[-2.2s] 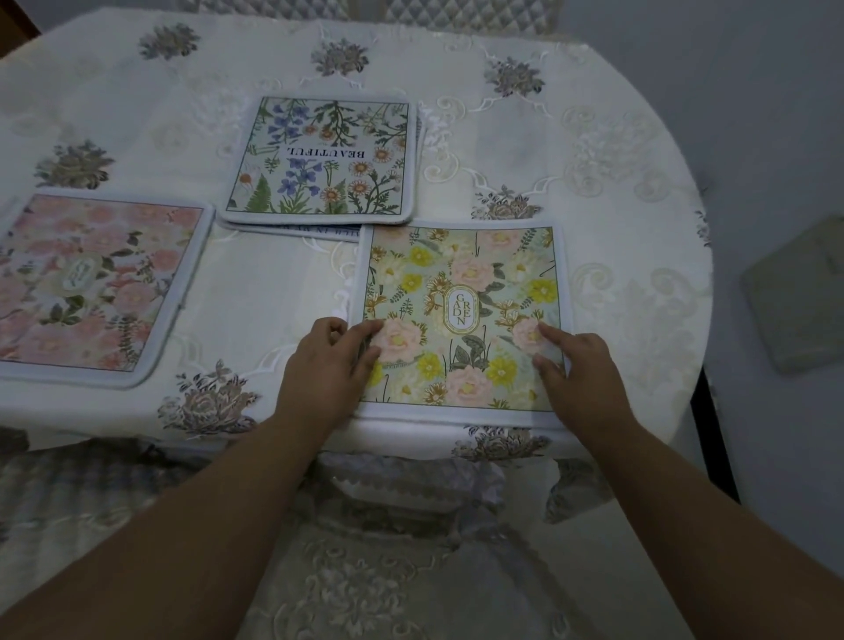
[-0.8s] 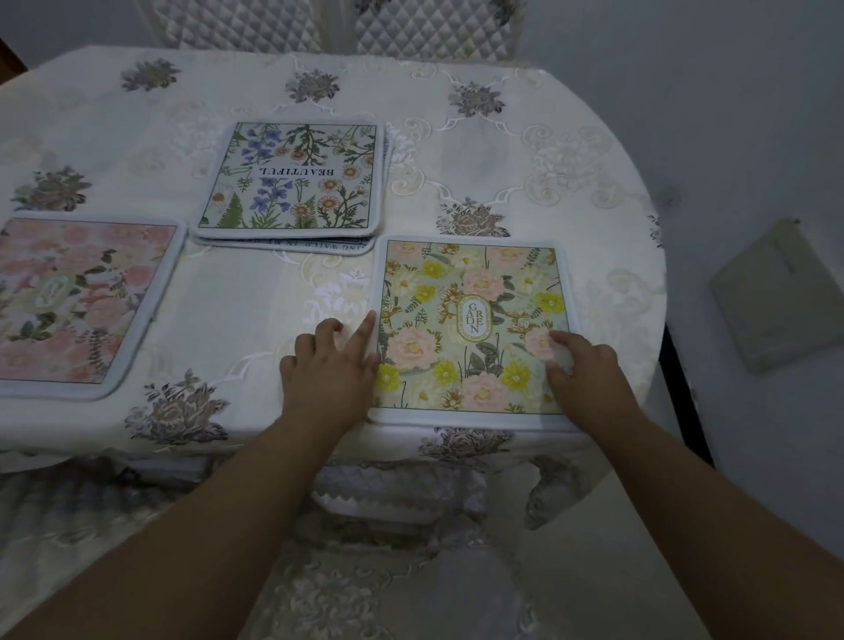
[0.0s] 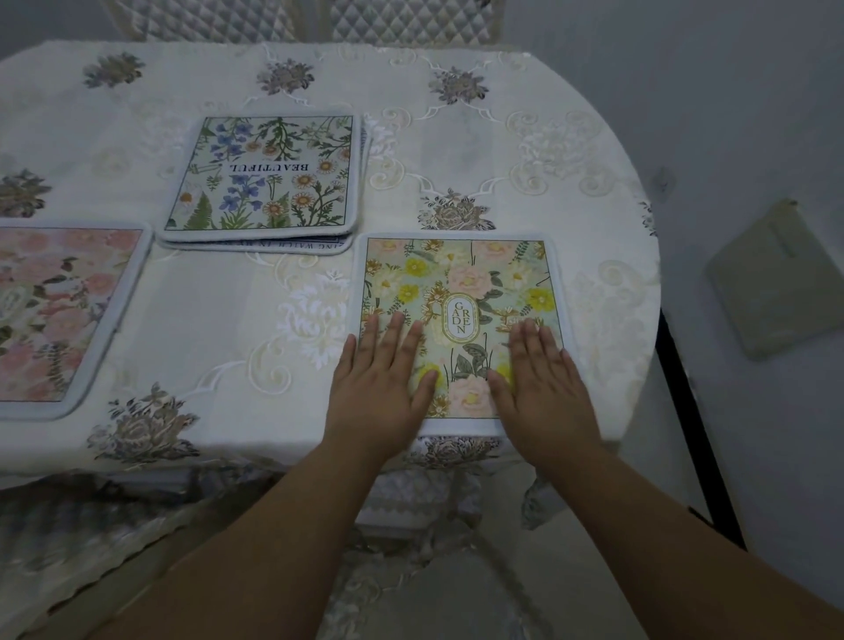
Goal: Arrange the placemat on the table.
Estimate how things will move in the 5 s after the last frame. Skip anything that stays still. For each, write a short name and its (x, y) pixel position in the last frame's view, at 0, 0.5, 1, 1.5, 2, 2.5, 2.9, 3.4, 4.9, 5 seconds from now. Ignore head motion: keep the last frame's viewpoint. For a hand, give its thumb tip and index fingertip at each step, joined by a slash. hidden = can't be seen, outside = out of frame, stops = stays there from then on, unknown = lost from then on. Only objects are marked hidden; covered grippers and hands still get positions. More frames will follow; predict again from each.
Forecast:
green placemat with yellow and pink flowers: (459, 325) (460, 325) (455, 325) (463, 324) (468, 333) (462, 329) (464, 330) (465, 331) (436, 301) (436, 301)
wildflower BEAUTIFUL placemat: (268, 173) (268, 173) (268, 173) (268, 173) (268, 173) (268, 173) (268, 173) (264, 172) (443, 285) (466, 280)
left hand: (430, 368)/(413, 318) (415, 366)/(394, 314) (416, 369)/(395, 314) (417, 372)/(396, 317) (474, 268)/(475, 232) (423, 247)/(397, 213) (347, 243)/(338, 217) (331, 215)/(327, 232) (355, 294)/(346, 230) (355, 295)/(340, 205)
right hand: (497, 371)/(524, 325) (542, 376)/(570, 333) (455, 297)/(483, 258) (492, 257)/(520, 225) (497, 257)/(523, 227) (494, 257)/(520, 225) (495, 257)/(520, 225) (498, 259)/(519, 226) (537, 297)/(518, 260) (593, 308)/(565, 248)

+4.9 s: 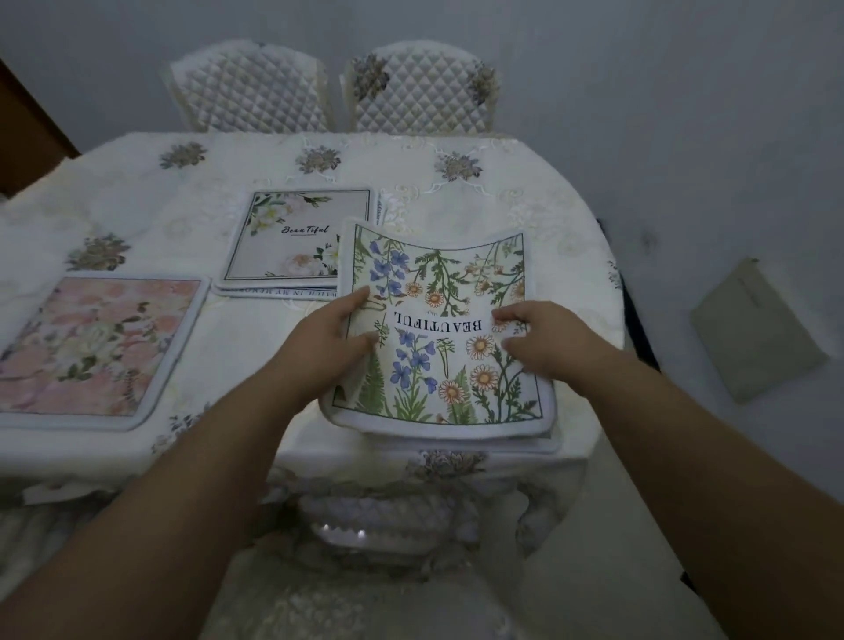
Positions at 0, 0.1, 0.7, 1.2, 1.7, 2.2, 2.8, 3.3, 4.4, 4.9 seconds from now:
wildflower BEAUTIFUL placemat: (438, 327) (454, 323) (682, 541) hidden hidden hidden outside outside (792, 23) (660, 3)
left hand: (372, 332)/(366, 286) (373, 331)/(365, 271) (280, 403)/(293, 143) unknown
right hand: (507, 335)/(494, 308) (539, 342)/(521, 301) unknown

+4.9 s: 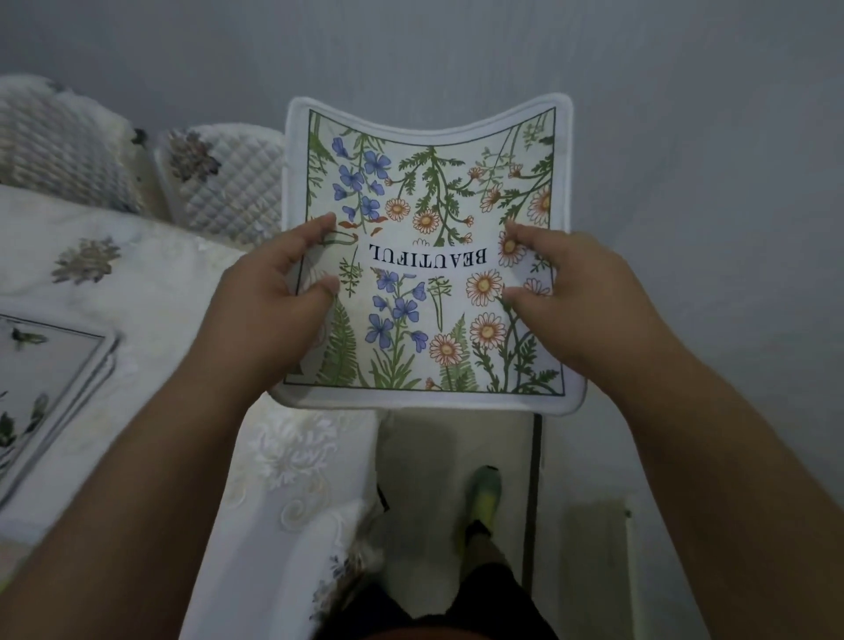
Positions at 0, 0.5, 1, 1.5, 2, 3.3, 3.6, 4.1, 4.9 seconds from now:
wildflower BEAUTIFUL placemat: (429, 261) (414, 127) (357, 72) (254, 23) (113, 63) (240, 293) (233, 306) (234, 310) (232, 302)
left hand: (333, 273)/(331, 210) (357, 149)/(337, 88) (310, 104)/(283, 54) (221, 62)/(182, 20) (116, 132)/(49, 109) (321, 313)/(296, 343) (310, 327)/(285, 351) (304, 329)/(298, 355) (285, 295)/(286, 326)
right hand: (508, 285)/(511, 213) (485, 120)/(470, 63) (414, 56)/(389, 10) (302, 4)/outside (153, 60)/(96, 36) (177, 269)/(171, 298) (174, 271)/(174, 297) (195, 281)/(165, 308) (240, 277)/(194, 294)

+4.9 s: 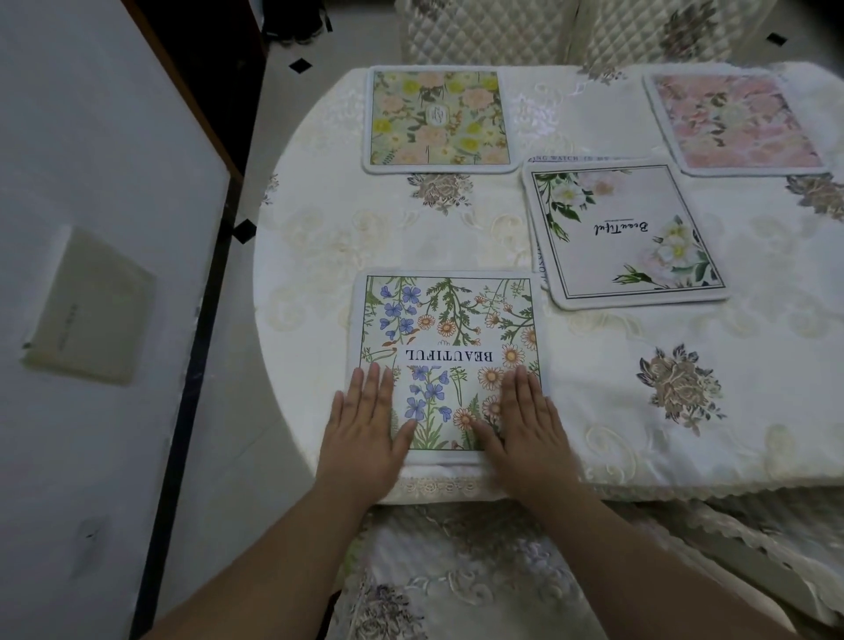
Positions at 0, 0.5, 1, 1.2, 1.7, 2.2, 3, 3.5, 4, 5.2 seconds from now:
white placemat with roses and Beautiful script: (621, 230) (621, 230) (621, 230) (621, 230) (621, 230) (621, 230) (626, 227) (602, 267) (583, 349) (811, 332)
left hand: (411, 420)/(385, 370) (430, 333)/(413, 292) (433, 316)/(412, 282) (434, 308)/(413, 270) (400, 297)/(364, 263) (396, 299)/(366, 262) (586, 298)/(578, 278) (578, 308)/(585, 266) (555, 377)/(566, 331) outside
right hand: (479, 420)/(515, 372) (488, 326)/(510, 292) (466, 311)/(483, 277) (466, 308)/(483, 272) (506, 305)/(530, 271) (507, 309)/(528, 292) (649, 318)/(646, 309) (711, 313)/(706, 301) (686, 378)/(663, 355) outside

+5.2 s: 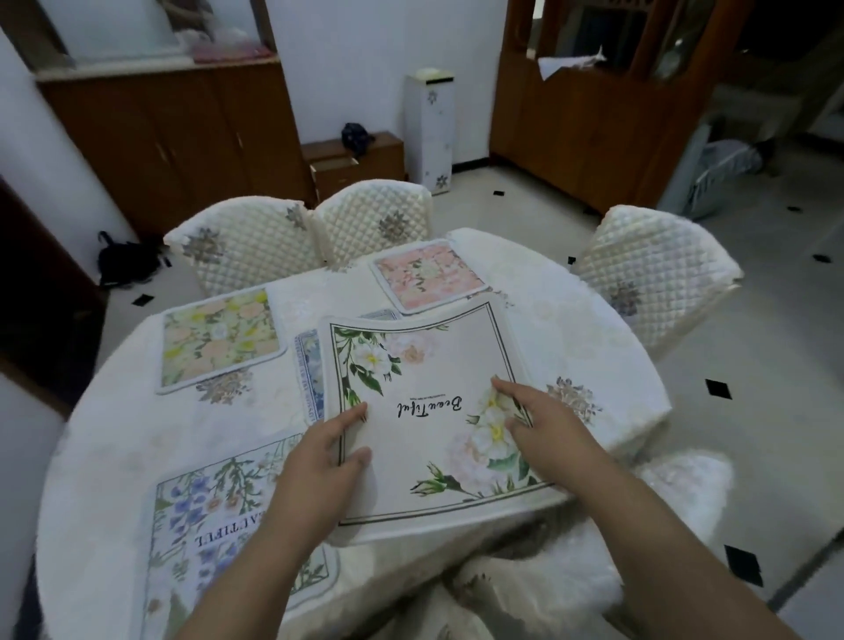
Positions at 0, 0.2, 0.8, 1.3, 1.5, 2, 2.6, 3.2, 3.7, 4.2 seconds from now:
white placemat with roses and Beautiful script: (429, 410) (436, 387) (473, 374) (517, 397) (514, 396) (511, 396) (515, 397) stops
left hand: (366, 443)/(367, 400) (377, 422)/(374, 383) (417, 417)/(422, 370) (479, 446)/(475, 404) (478, 437)/(471, 402) (475, 440)/(464, 413) (487, 436)/(471, 411) (504, 437)/(488, 405) (511, 443)/(478, 418) (499, 424)/(471, 403)
right hand: (513, 416)/(496, 376) (517, 386)/(497, 348) (543, 370)/(525, 340) (568, 385)/(545, 367) (576, 397)/(546, 379) (575, 402)/(548, 381) (577, 402)/(550, 382) (552, 408)/(540, 385) (557, 416)/(558, 384) (553, 382)/(551, 367)

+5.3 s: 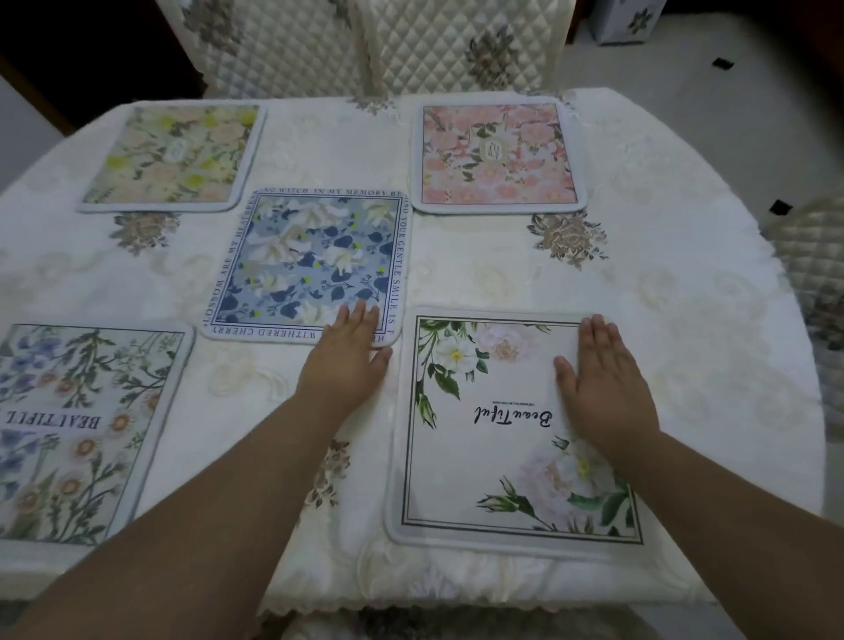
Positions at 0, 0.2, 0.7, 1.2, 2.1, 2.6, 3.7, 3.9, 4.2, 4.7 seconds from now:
white placemat with roses and Beautiful script: (514, 421) (515, 420) (512, 455) stops
blue floral placemat with lettered border: (313, 261) (313, 261) (352, 350) (408, 345) outside outside outside outside outside outside
left hand: (386, 343)/(370, 304) (377, 341)/(371, 327) (430, 432)/(434, 424) (318, 426)/(292, 389) (832, 477)/outside unknown
right hand: (565, 357)/(593, 323) (556, 351)/(574, 321) (401, 359)/(420, 312) (502, 414)/(488, 330) unknown

